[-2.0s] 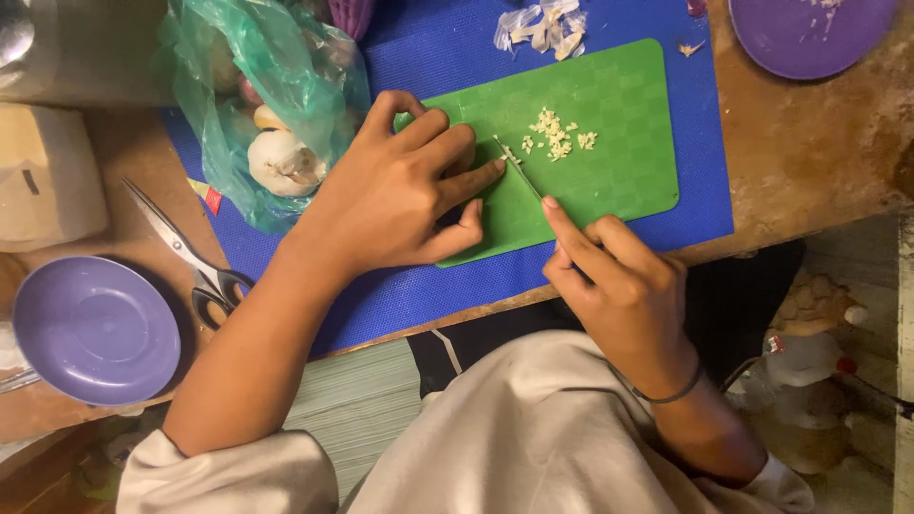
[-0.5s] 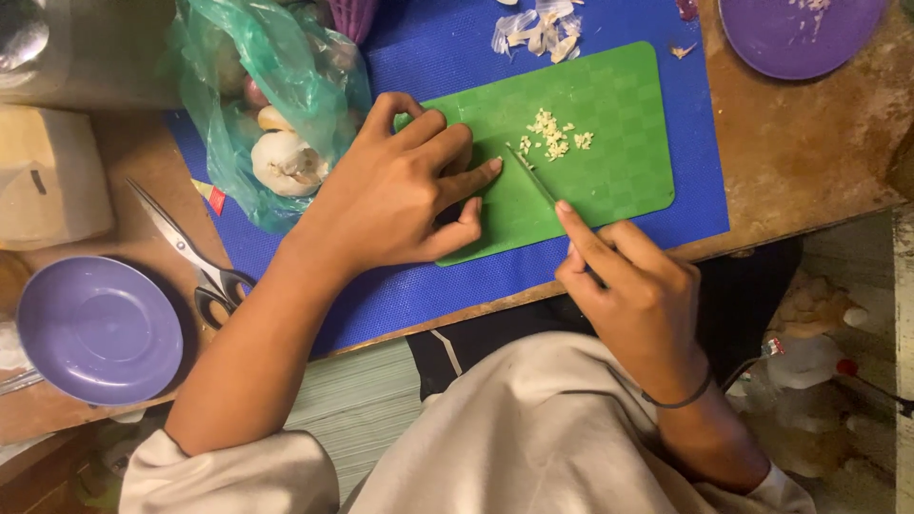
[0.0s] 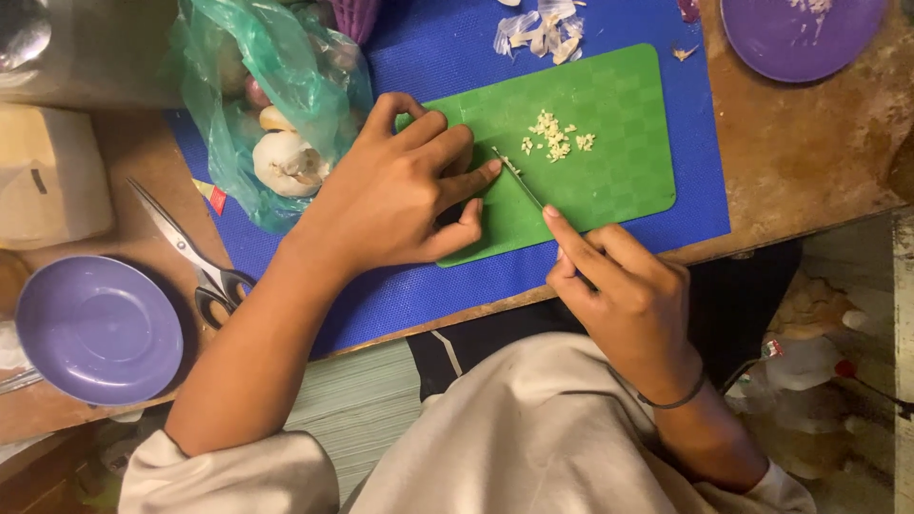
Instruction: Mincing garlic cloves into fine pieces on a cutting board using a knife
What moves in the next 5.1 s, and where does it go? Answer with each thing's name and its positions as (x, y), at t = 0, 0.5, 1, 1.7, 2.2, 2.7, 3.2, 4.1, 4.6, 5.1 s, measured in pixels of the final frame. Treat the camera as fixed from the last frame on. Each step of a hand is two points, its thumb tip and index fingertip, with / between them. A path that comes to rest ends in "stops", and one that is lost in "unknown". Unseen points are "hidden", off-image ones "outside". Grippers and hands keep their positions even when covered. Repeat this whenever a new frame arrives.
small knife with green handle: (544, 210) (537, 203) (546, 209) (539, 208) (551, 218) (546, 221) (575, 214) (636, 214) (640, 214) (679, 218)
left hand: (481, 197)/(494, 168) (482, 197)/(492, 170) (483, 196)/(493, 168) (486, 195)/(488, 166) (486, 198)/(489, 166) (484, 178)/(467, 171) (483, 167)/(480, 156) (519, 158)/(556, 101) (568, 239)/(619, 179) (553, 233)/(583, 152)
right hand: (581, 241)/(545, 213) (576, 239)/(540, 206) (581, 244)/(548, 212) (578, 241)/(541, 210) (585, 251)/(552, 220) (581, 252)/(549, 224) (604, 234)/(583, 208) (654, 243)/(642, 214) (658, 248)/(644, 214) (707, 250)/(697, 217)

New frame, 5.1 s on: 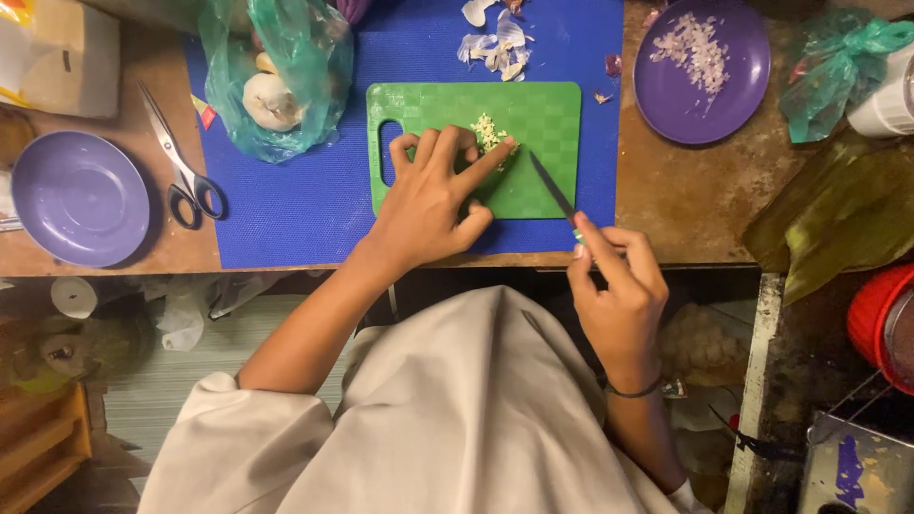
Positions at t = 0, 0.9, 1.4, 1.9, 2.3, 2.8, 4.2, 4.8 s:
small knife with green handle: (568, 214) (654, 121) (712, 158) (731, 164) (724, 183) (672, 184) (678, 172) (687, 160)
pile of chopped shallot: (693, 51) (693, 51) (693, 51) (693, 51) (693, 51) (693, 51) (676, 97) (668, 98)
left hand: (477, 207)/(511, 146) (443, 152)/(458, 104) (445, 156)/(464, 110) (619, 202)/(657, 136) (651, 208)/(653, 151) (651, 212)/(662, 213) (626, 209)/(643, 150) (627, 210)/(643, 152)
right hand: (586, 245)/(578, 215) (638, 130)/(656, 103) (707, 175)/(715, 157) (720, 195)/(731, 181) (710, 209)/(726, 196) (672, 215)/(675, 204) (665, 199)/(684, 161) (674, 186)/(698, 148)

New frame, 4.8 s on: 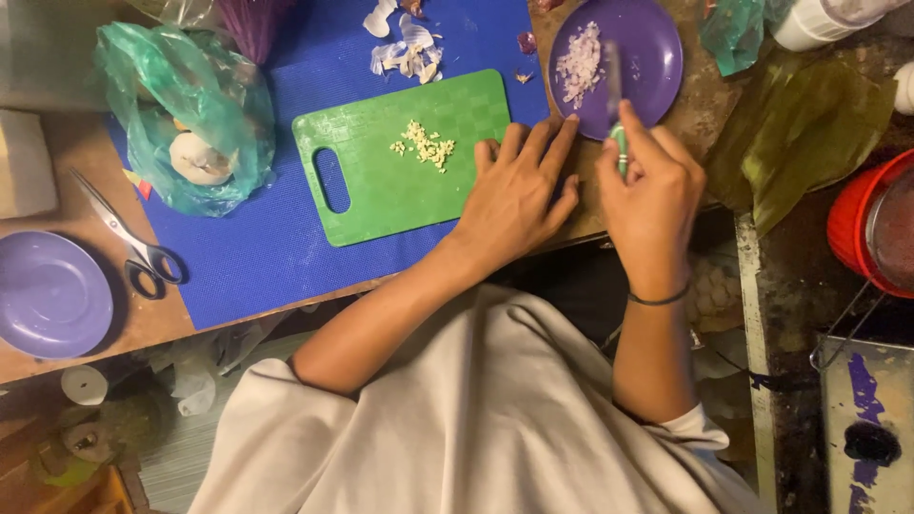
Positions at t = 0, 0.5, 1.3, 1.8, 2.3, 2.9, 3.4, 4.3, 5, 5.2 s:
small knife with green handle: (617, 119) (612, 126) (627, 148) (651, 146) (653, 138) (554, 188) (530, 197) (610, 247) (620, 120) (611, 139)
green plastic cutting board: (407, 157) (407, 157) (407, 157) (407, 157) (407, 157) (410, 155) (434, 180) (503, 239) (413, 200) (395, 205)
dark purple plate: (615, 66) (615, 66) (615, 66) (615, 66) (615, 66) (615, 66) (615, 66) (615, 66) (596, 74) (586, 70)
pile of minced garlic: (426, 146) (426, 146) (426, 146) (426, 146) (426, 146) (426, 146) (426, 146) (501, 231) (405, 191) (384, 194)
left hand: (572, 182)/(573, 122) (573, 181)/(575, 122) (587, 159)/(624, 74) (572, 93)/(582, 92) (567, 128)/(569, 95) (327, 204)/(291, 167) (370, 245)/(334, 210) (413, 297)/(434, 275) (356, 283)/(367, 246) (343, 288)/(354, 250)
right hand: (612, 148)/(624, 105) (606, 161)/(617, 120) (630, 168)/(643, 128) (655, 168)/(663, 136) (649, 168)/(650, 144) (538, 184)/(537, 158) (527, 211)/(534, 181) (596, 260)/(597, 277) (611, 147)/(607, 113) (598, 139)/(589, 122)

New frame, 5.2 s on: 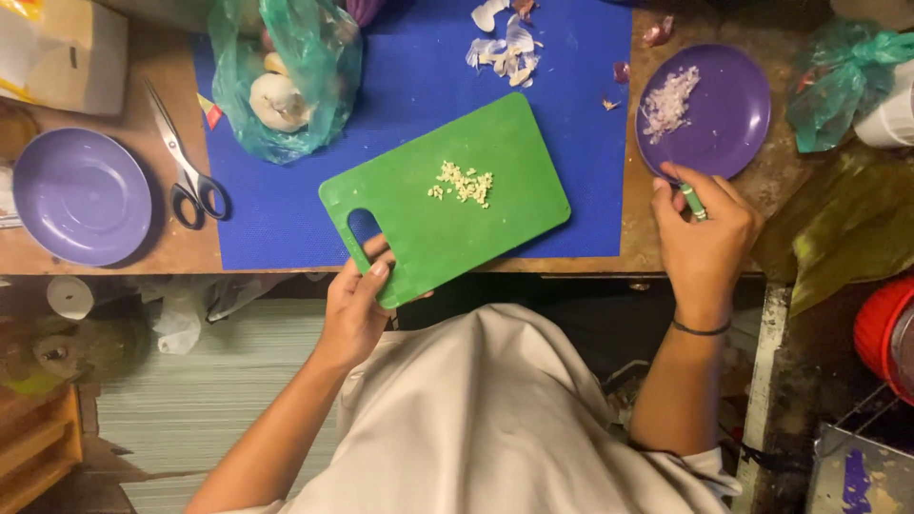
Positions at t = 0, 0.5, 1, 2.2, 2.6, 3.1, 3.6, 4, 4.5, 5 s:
small knife with green handle: (683, 187) (622, 214) (702, 130) (617, 248) (493, 289) (535, 245) (558, 234) (557, 230) (587, 217) (613, 215)
green plastic cutting board: (447, 198) (433, 200) (432, 203) (471, 219) (485, 223) (476, 221) (480, 219) (480, 217) (475, 214) (469, 218)
dark purple plate: (703, 114) (636, 137) (630, 139) (614, 148) stops
pile of minced garlic: (463, 184) (457, 181) (452, 190) (499, 207) (516, 211) (537, 198) (558, 186) (557, 185) (581, 165) (591, 155)
pile of chopped shallot: (668, 101) (615, 116) stops
left hand: (384, 266)/(399, 231) (380, 267)/(383, 229) (369, 280)/(370, 246) (401, 294)/(405, 240) (422, 297)/(429, 238) (411, 295)/(413, 242) (417, 293)/(419, 236) (418, 292)/(421, 236) (416, 288)/(418, 232) (410, 295)/(413, 239)
right hand: (668, 184)/(665, 166) (605, 199)/(606, 183) (685, 148)/(710, 128) (619, 272)/(624, 259) (499, 312)/(497, 289) (537, 267)/(540, 248) (557, 255)/(561, 236) (556, 250)/(561, 235) (591, 238)/(596, 223) (620, 238)/(622, 219)

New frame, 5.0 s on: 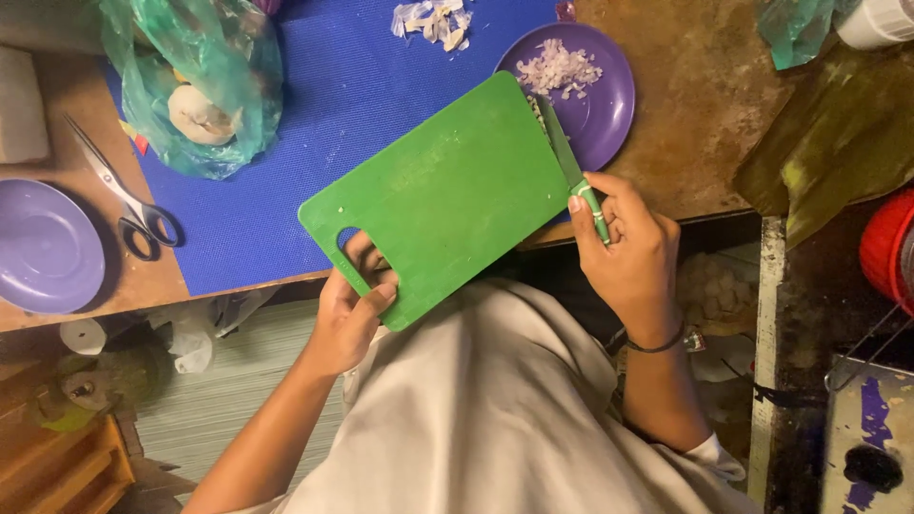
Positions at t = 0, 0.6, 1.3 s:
small knife with green handle: (574, 176) (586, 179) (599, 178)
green plastic cutting board: (437, 198) (429, 199) (405, 192)
pile of minced garlic: (538, 114) (546, 131) (546, 131)
left hand: (384, 289)/(378, 232) (370, 288)/(363, 234) (343, 285)/(336, 230)
right hand: (585, 199)/(584, 178) (596, 205)/(598, 182) (609, 206)/(614, 185)

